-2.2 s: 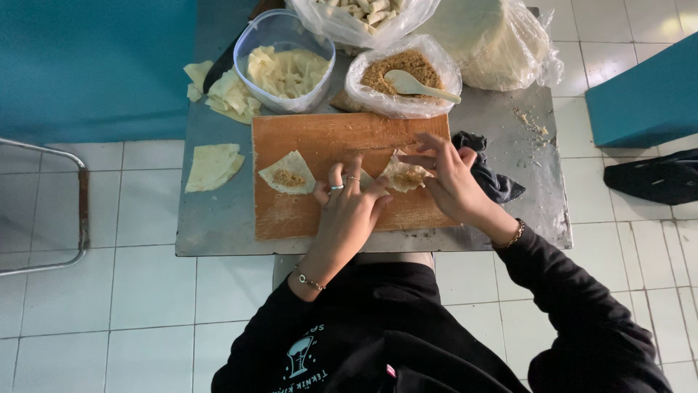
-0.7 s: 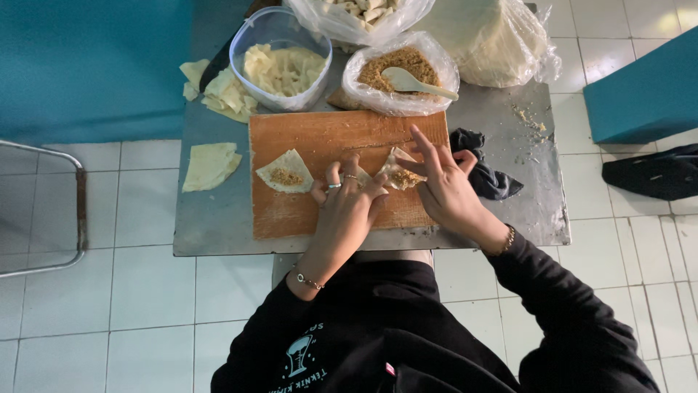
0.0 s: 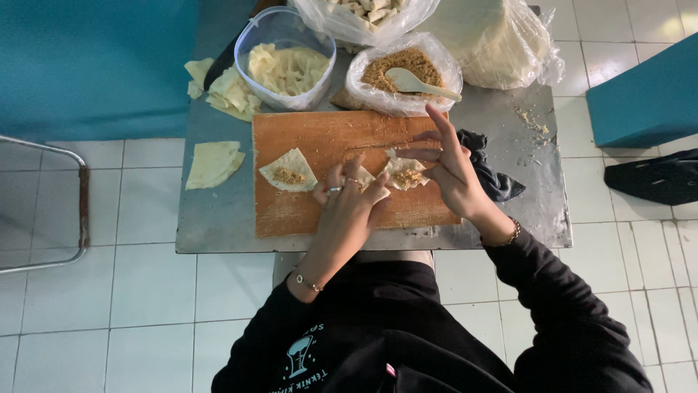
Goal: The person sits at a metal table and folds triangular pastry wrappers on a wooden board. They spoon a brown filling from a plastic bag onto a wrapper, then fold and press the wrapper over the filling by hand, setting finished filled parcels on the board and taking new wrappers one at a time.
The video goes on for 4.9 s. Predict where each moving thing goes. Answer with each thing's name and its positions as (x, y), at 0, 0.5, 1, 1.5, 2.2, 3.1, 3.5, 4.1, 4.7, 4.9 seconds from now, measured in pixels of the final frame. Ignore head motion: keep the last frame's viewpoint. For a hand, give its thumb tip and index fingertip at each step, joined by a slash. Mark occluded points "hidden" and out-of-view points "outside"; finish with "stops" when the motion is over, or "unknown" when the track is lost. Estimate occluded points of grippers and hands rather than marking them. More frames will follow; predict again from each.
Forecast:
left hand: (386, 205)/(388, 177) (352, 194)/(349, 176) (353, 191)/(349, 178) (350, 191)/(347, 182) (351, 191)/(347, 179) (350, 190)/(349, 181) (350, 191)/(349, 181) (317, 184)/(316, 176) (284, 171)/(284, 167) (283, 168)/(286, 164)
right hand: (427, 173)/(426, 108) (388, 184)/(353, 155) (382, 178)/(361, 143) (390, 176)/(374, 132) (386, 194)/(347, 178) (401, 174)/(365, 157) (387, 188)/(348, 172) (355, 155)/(311, 109) (324, 180)/(286, 170) (326, 172)/(289, 156)

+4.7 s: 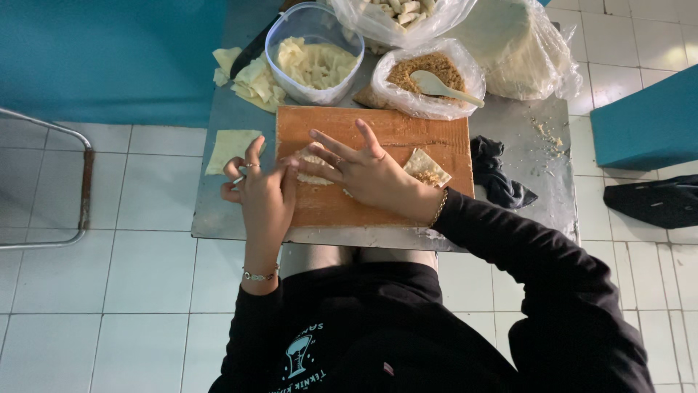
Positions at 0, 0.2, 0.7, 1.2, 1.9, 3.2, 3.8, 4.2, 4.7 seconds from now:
left hand: (295, 167)/(295, 163) (295, 163)/(297, 159) (295, 164)/(296, 160) (296, 161)/(298, 159) (295, 166)/(297, 165) (293, 166)/(292, 165) (291, 168)/(291, 164) (294, 168)/(293, 162) (375, 206)/(376, 196)
right hand: (333, 179)/(297, 165) (337, 170)/(301, 151) (340, 161)/(292, 140) (351, 149)/(307, 128) (340, 151)/(303, 120) (364, 118)/(324, 79) (365, 119)/(377, 41) (379, 118)/(380, 54) (452, 170)/(438, 120)

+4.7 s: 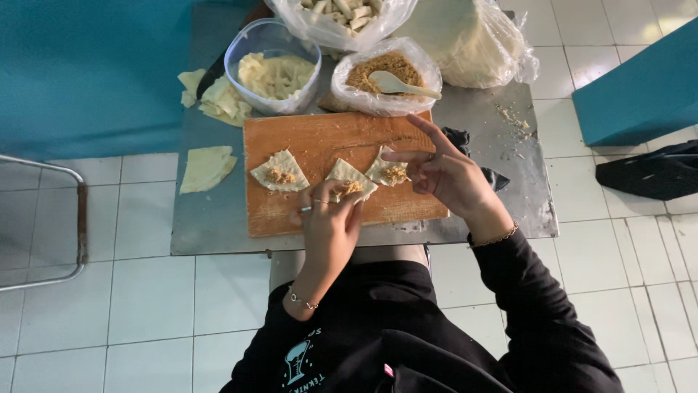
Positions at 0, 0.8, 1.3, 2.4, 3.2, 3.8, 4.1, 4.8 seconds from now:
left hand: (360, 208)/(360, 198) (361, 184)/(361, 170) (386, 176)/(388, 158) (384, 174)/(382, 157) (368, 169)/(377, 169) (375, 186)/(379, 177) (371, 181)/(377, 173) (376, 170)/(378, 166)
right hand: (429, 164)/(411, 117) (405, 177)/(412, 166) (407, 178)/(415, 143) (395, 187)/(389, 146) (387, 175)/(389, 115) (396, 182)/(398, 173) (392, 179)/(394, 169) (392, 171)/(394, 165)

